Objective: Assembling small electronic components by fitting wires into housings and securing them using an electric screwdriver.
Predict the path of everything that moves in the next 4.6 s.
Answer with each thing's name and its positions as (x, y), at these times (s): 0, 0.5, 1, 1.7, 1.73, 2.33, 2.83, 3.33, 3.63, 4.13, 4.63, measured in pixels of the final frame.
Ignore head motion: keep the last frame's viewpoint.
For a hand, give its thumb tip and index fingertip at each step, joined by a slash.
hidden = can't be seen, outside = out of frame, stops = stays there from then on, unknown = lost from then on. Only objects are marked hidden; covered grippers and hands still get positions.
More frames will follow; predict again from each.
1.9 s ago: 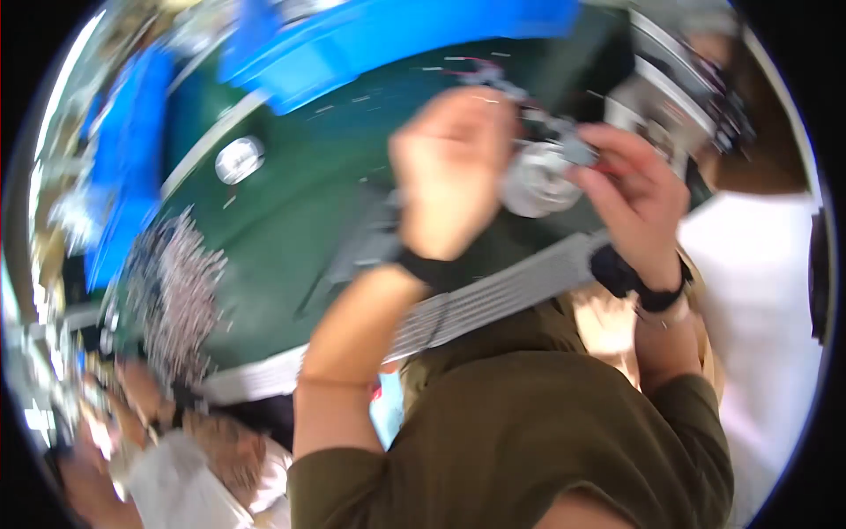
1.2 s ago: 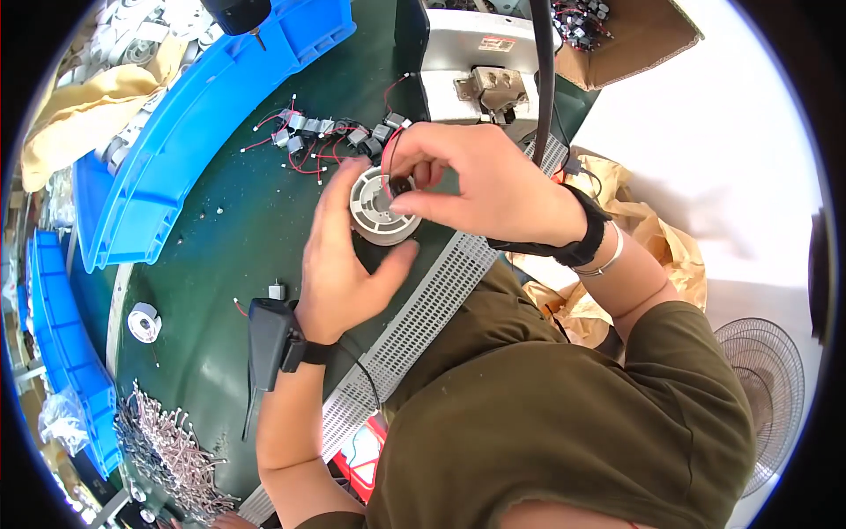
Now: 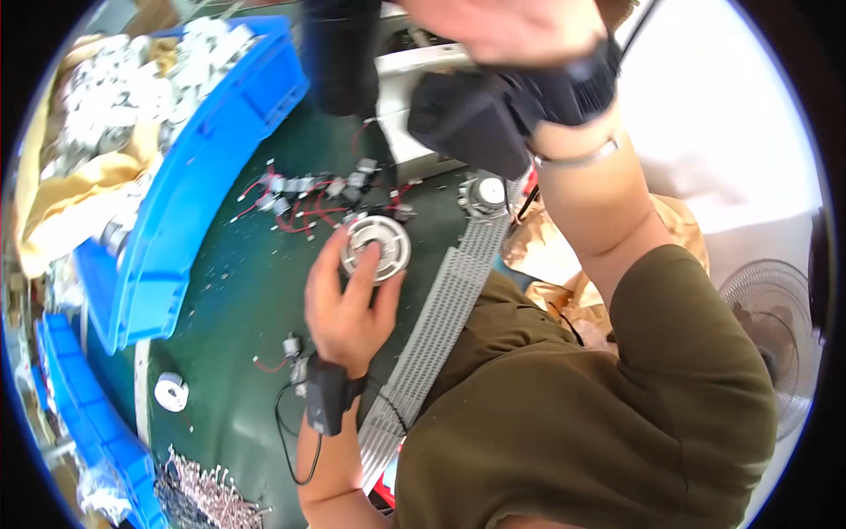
black electric screwdriver: (356, 74) (488, 82) (498, 104) (426, 136) (426, 136) (461, 141) (417, 68) (391, 43) (176, 86) stops
round white plastic housing: (375, 249) (359, 261) (364, 259) (373, 251) (373, 251) (378, 248) (177, 342) (189, 450) stops
small motor with red and black wires: (374, 245) (359, 257) (363, 255) (371, 246) (371, 246) (376, 245) hidden hidden hidden hidden hidden
small motor with red and black wires: (291, 346) (291, 346) (291, 346) (291, 346) (291, 346) (291, 346) (291, 346) (275, 338) (284, 311) (314, 235) (328, 211)
left hand: (382, 275)/(371, 246) (374, 286)/(361, 255) (376, 281)/(362, 254) (388, 272)/(372, 247) (388, 272)/(372, 246) (394, 274)/(376, 248) (196, 351)/(171, 348) (291, 341)/(282, 344) (307, 301)/(301, 303) (91, 241)/(90, 238) (118, 119)/(111, 107)

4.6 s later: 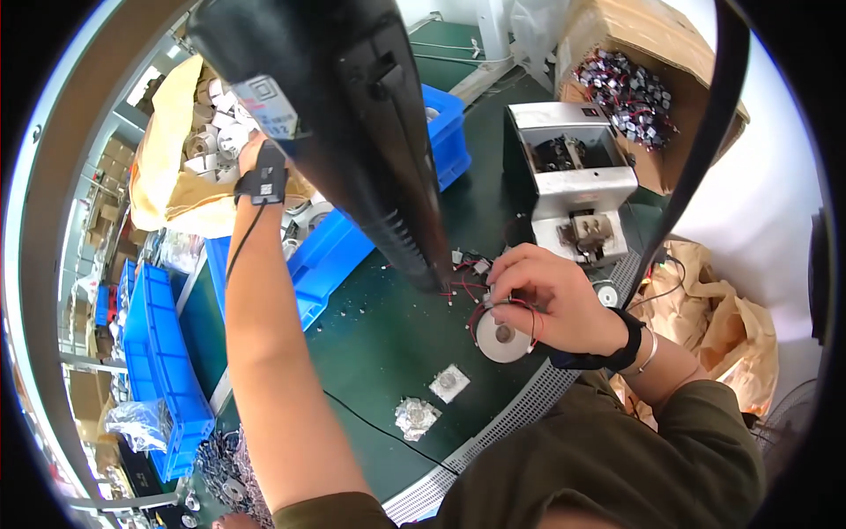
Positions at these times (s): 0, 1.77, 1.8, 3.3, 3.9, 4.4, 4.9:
black electric screwdriver: (350, 119) (350, 119) (350, 119) (583, 164) (615, 189) (608, 185) (566, 212)
small motor with red and black wires: (494, 299) (508, 335) (507, 335) (504, 325) stops
left hand: (281, 130)/(273, 114) (505, 345)/(487, 293) (505, 345)/(487, 292) (496, 344)/(498, 324) (492, 351)/(498, 328) (492, 350)/(498, 328) (508, 345)/(501, 326)
right hand: (499, 314)/(496, 298) (517, 326)/(499, 322) (519, 327)/(498, 323) (621, 161)/(623, 152) (635, 183)/(645, 138) (618, 174)/(623, 135) (610, 192)/(550, 140)

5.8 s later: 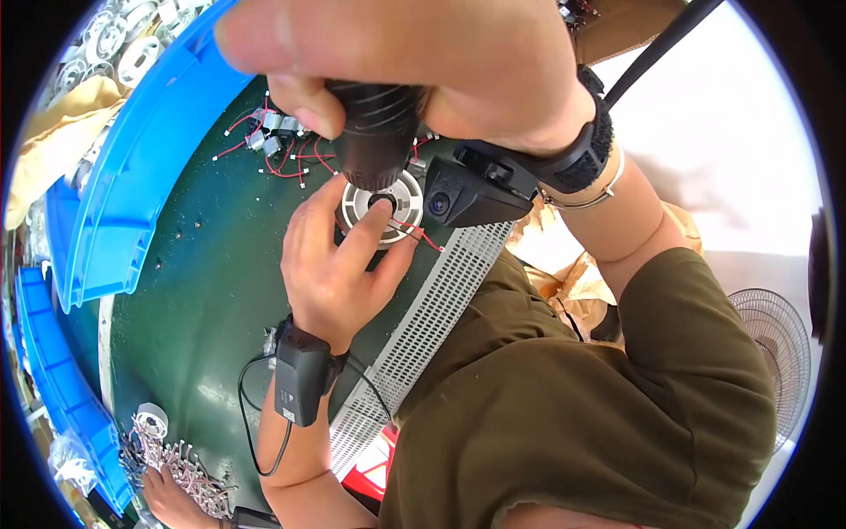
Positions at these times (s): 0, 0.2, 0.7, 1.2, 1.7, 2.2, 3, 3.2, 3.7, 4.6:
black electric screwdriver: (378, 112) (395, 114) (526, 11) (352, 24) outside stops
round white plastic housing: (382, 205) (390, 203) (153, 269) (128, 389) stops
round white plastic housing: hidden hidden hidden hidden hidden hidden (127, 155) (348, 193) (378, 209) (381, 204)
small motor with red and black wires: (382, 202) (390, 201) (152, 278) hidden hidden hidden hidden hidden hidden hidden
small motor with red and black wires: hidden hidden hidden (253, 145) (243, 174) (262, 207) (433, 150) (409, 96) (382, 202) (378, 200)
left hand: (398, 236)/(380, 204) (401, 234)/(387, 201) (182, 299)/(150, 283) (219, 159)/(208, 162) (193, 137)/(189, 156) (175, 171)/(185, 186) (105, 138)/(110, 140) (367, 228)/(311, 180) (398, 238)/(355, 172) (414, 227)/(341, 170)
right hand: (255, 2)/outside (265, 32)/outside unknown

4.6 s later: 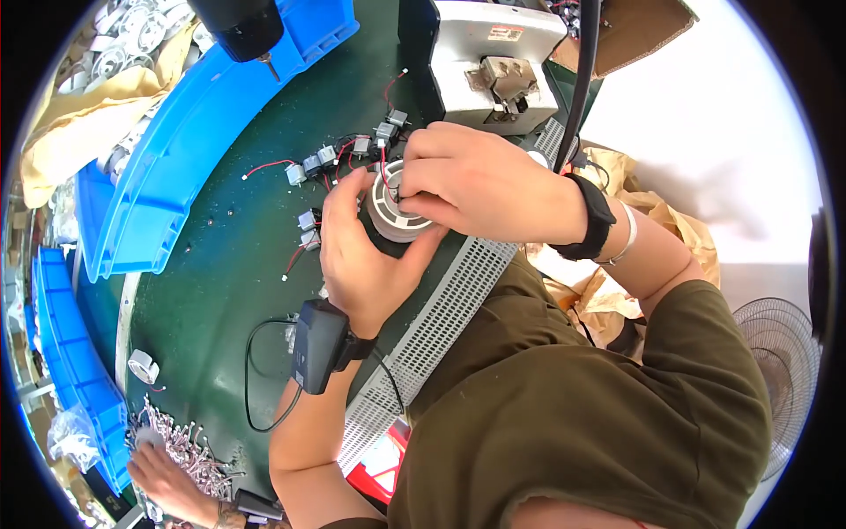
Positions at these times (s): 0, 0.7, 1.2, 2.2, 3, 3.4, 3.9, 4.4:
black electric screwdriver: (241, 24) outside (551, 61) (505, 101) (482, 142) (461, 150) (476, 104) (469, 109)
round white plastic housing: (402, 201) (396, 204) (386, 212) (392, 203) (392, 203) (388, 217) (407, 196) (408, 196)
small motor with red and black wires: (399, 198) (392, 202) (382, 211) (403, 201) hidden hidden (403, 194) (407, 194)
left hand: (433, 226)/(366, 169) (413, 232)/(407, 196) (391, 247)/(386, 207) (409, 238)/(375, 202) (401, 239)/(392, 234) (419, 234)/(379, 216) (413, 232)/(403, 200) (416, 233)/(408, 202)

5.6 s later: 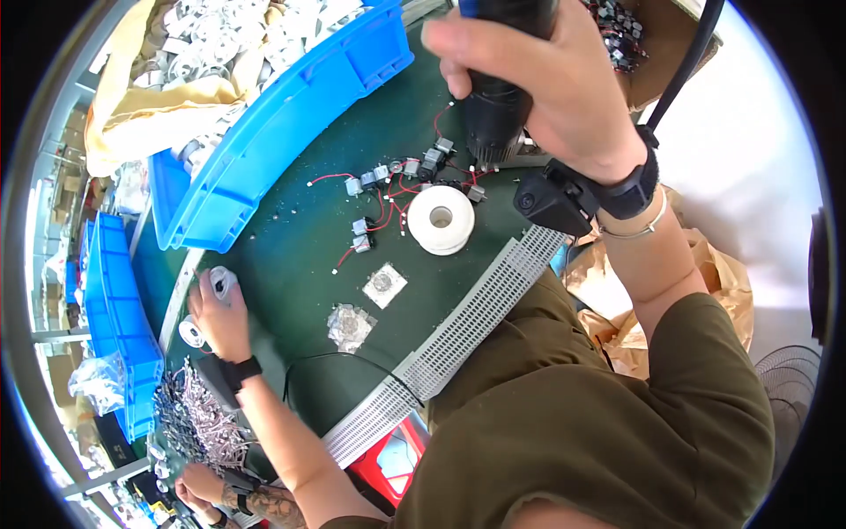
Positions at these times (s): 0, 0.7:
black electric screwdriver: (502, 73) outside
round white plastic housing: (222, 284) (195, 308)
left hand: (225, 280)/(200, 268) (336, 159)/(337, 171)
right hand: (410, 30)/(424, 7) (368, 189)/(358, 159)

